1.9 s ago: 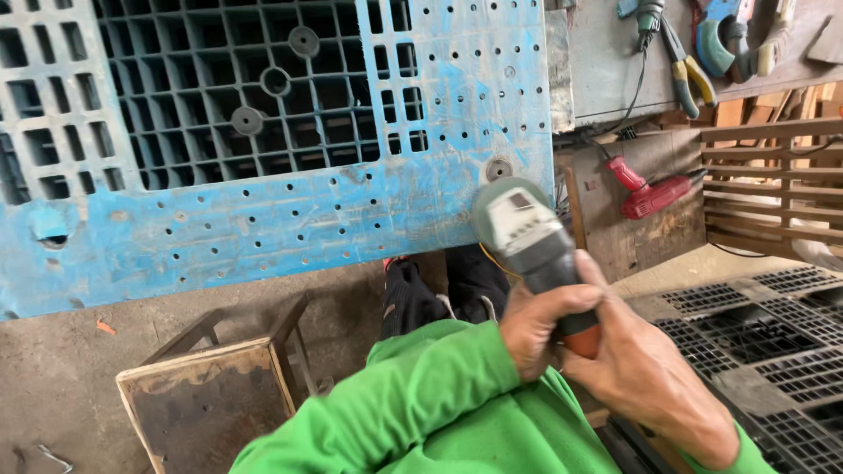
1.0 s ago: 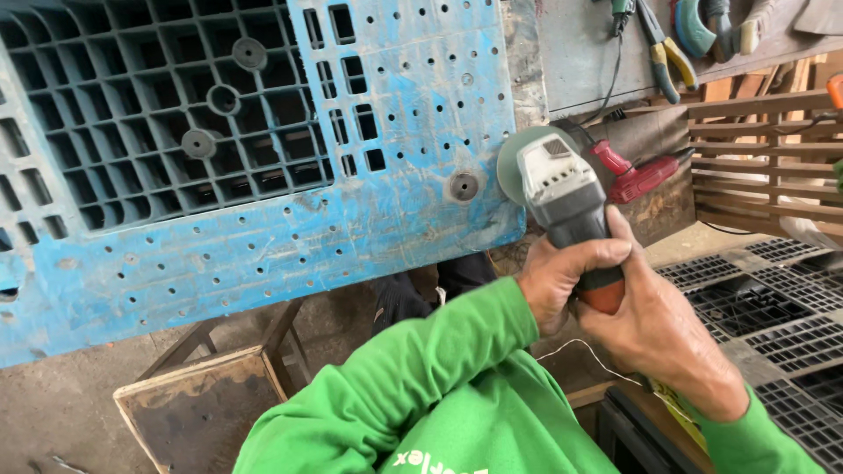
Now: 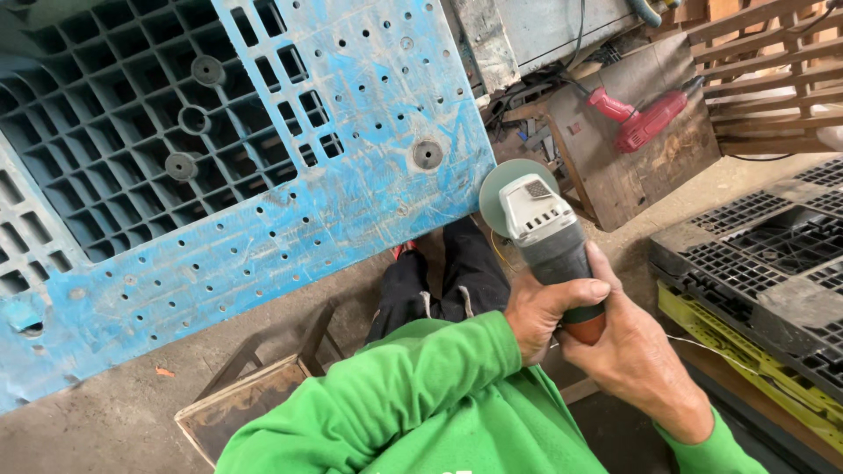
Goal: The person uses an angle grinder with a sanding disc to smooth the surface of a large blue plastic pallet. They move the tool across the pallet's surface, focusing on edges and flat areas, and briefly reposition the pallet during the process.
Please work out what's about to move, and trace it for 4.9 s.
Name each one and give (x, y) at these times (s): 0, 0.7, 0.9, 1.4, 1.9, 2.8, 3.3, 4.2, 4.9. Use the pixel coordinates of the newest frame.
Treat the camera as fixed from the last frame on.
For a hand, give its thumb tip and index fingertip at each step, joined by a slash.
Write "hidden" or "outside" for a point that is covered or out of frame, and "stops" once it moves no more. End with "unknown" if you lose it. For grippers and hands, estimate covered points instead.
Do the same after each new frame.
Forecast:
angle grinder with sanding disc: (553, 252) (552, 243) (551, 274) (550, 264) (567, 253) (565, 260) (580, 210) (549, 149) (548, 125)
left hand: (594, 286)/(595, 267) (593, 291)/(593, 277) (591, 313)/(588, 293) (589, 304)/(582, 286) (611, 291)/(604, 275) (601, 301)/(585, 272) (625, 232)/(609, 227) (594, 154)/(585, 162) (587, 138)/(573, 140)
right hand: (558, 334)/(597, 241) (557, 328)/(599, 244) (548, 354)/(591, 270) (546, 347)/(586, 258) (561, 334)/(598, 244) (559, 332)/(563, 263) (603, 273)/(569, 217) (577, 199)/(543, 156) (589, 172)/(549, 132)

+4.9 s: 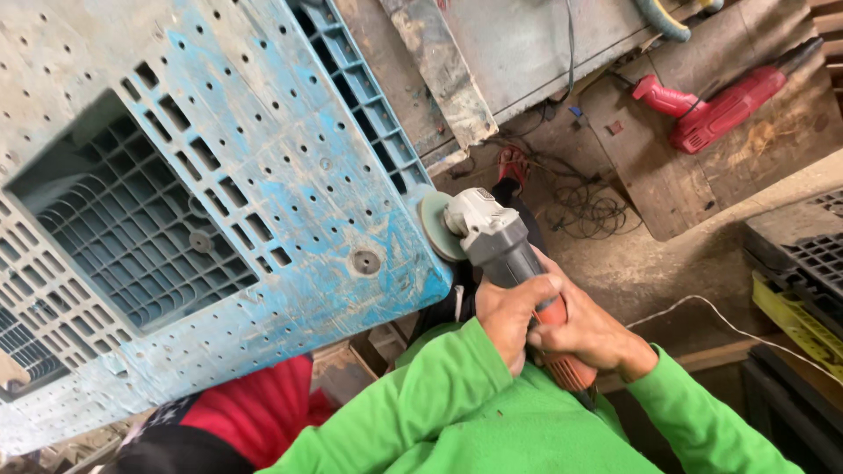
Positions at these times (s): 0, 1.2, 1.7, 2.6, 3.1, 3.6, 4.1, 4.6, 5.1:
angle grinder with sanding disc: (508, 258) (509, 245) (492, 309) (366, 378) (346, 383) (366, 365) (348, 392) (357, 381) (341, 381)
left hand: (550, 283)/(544, 271) (551, 262)/(551, 255) (520, 350)/(522, 336) (366, 424)/(364, 405) (348, 422)/(348, 411) (369, 394)/(372, 380) (352, 429)/(363, 398) (356, 423)/(358, 404) (333, 438)/(343, 411)
right hand: (538, 341)/(521, 252) (540, 324)/(522, 235) (483, 398)/(508, 308) (322, 417)/(336, 381) (305, 428)/(318, 387) (326, 404)/(353, 364) (307, 426)/(343, 390) (307, 421)/(336, 381) (291, 414)/(327, 372)

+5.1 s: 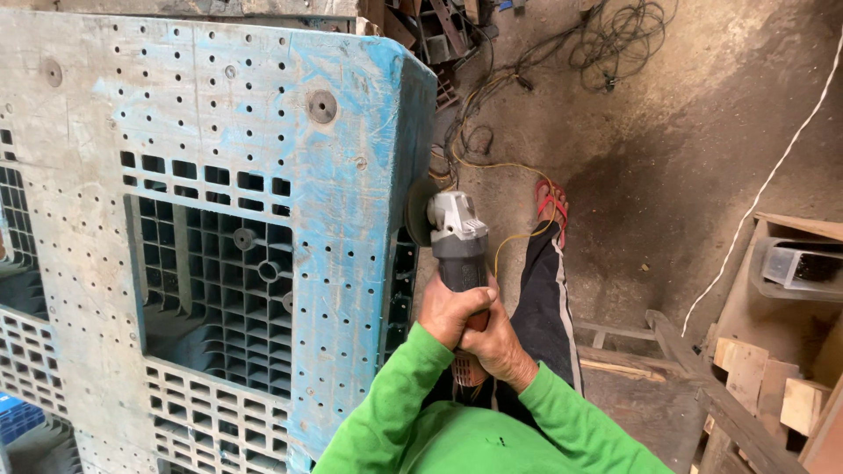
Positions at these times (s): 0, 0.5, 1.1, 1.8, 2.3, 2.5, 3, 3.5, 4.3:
angle grinder with sanding disc: (461, 259) (479, 205) (472, 205) (468, 242) (469, 261) (465, 284) (490, 261) (447, 124) (173, 37)
left hand: (488, 295)/(482, 277) (503, 235)/(495, 227) (496, 236)/(490, 223) (494, 263)/(496, 264) (495, 291)/(494, 285) (486, 308)/(478, 289) (514, 294)/(507, 292) (481, 152)/(468, 115) (155, 21)/outside
right hand: (455, 337)/(460, 288) (473, 276)/(468, 244) (465, 276)/(463, 245) (471, 305)/(466, 268) (467, 327)/(468, 290) (459, 346)/(458, 311) (489, 333)/(500, 280) (515, 212)/(491, 98) (213, 62)/outside

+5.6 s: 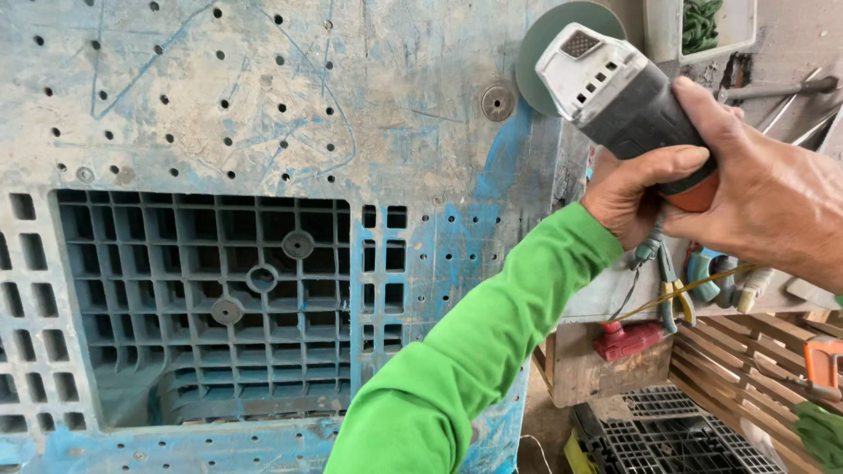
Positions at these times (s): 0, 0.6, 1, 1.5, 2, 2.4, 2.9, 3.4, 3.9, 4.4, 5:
angle grinder with sanding disc: (635, 116) (596, 205) (546, 195) (506, 175) (496, 181) (532, 265) (528, 271) (636, 231) (655, 251) (650, 277) (583, 336)
left hand: (686, 172)/(697, 144) (651, 262)/(675, 221) (606, 229)/(631, 180) (564, 203)/(587, 150) (551, 216)/(578, 167) (591, 310)/(608, 274) (583, 323)/(607, 271) (699, 278)/(717, 243) (727, 294)/(743, 239) (726, 322)/(734, 268) (653, 391)/(664, 335)
right hand: (666, 214)/(689, 77) (654, 294)/(640, 171) (615, 271)/(587, 149) (571, 250)/(542, 126) (561, 273)/(542, 138) (591, 361)/(584, 224) (581, 368)/(578, 230) (671, 330)/(683, 192) (717, 325)/(691, 203) (731, 345)/(687, 228) (674, 426)/(633, 299)

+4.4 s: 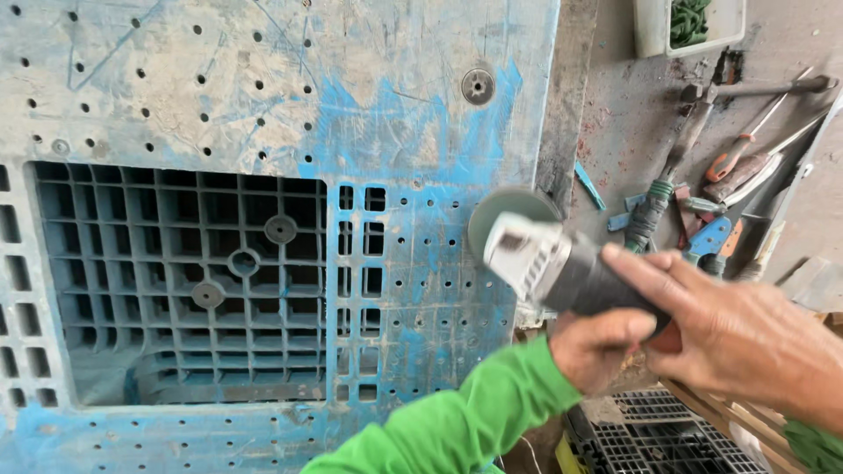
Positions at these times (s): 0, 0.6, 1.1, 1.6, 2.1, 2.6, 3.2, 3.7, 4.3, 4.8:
angle grinder with sanding disc: (584, 282) (517, 334) (519, 373) (476, 386) (558, 361) (604, 132) (607, 75) (560, 93) (498, 97) (334, 167)
left hand: (641, 325)/(657, 277) (570, 386)/(588, 336) (564, 408)/(578, 353) (516, 442)/(535, 378) (600, 429)/(610, 381) (658, 177)/(668, 165) (666, 121)/(671, 111) (625, 126)/(650, 102) (552, 128)/(576, 113) (375, 202)/(413, 170)
right hand: (653, 352)/(621, 238) (593, 425)/(568, 302) (570, 456)/(545, 321) (536, 464)/(512, 341) (605, 454)/(603, 330) (647, 248)/(669, 114) (660, 190)/(671, 47) (617, 204)/(627, 60) (558, 212)/(569, 66) (391, 274)/(378, 127)

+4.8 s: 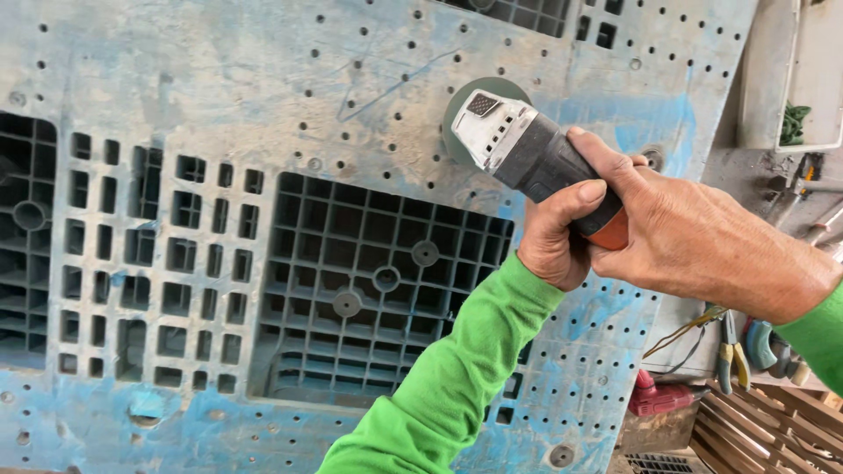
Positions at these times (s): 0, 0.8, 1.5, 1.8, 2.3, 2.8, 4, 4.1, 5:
angle grinder with sanding disc: (537, 159) (543, 240) (502, 225) (709, 201) (572, 190) (202, 185) (362, 297) (407, 306) (266, 372)
left hand: (595, 187)/(610, 165) (586, 278)/(591, 260) (546, 260)/(586, 242) (747, 233)/(759, 231) (608, 223)/(638, 226) (237, 220)/(301, 208) (377, 349)/(414, 332) (421, 356)/(450, 344) (255, 437)/(303, 393)
right hand: (583, 255)/(583, 128) (573, 343)/(596, 221) (544, 324)/(557, 198) (706, 311)/(787, 201) (580, 295)/(631, 180) (237, 296)/(238, 157) (337, 413)/(421, 298) (372, 414)/(464, 305) outside/(329, 344)

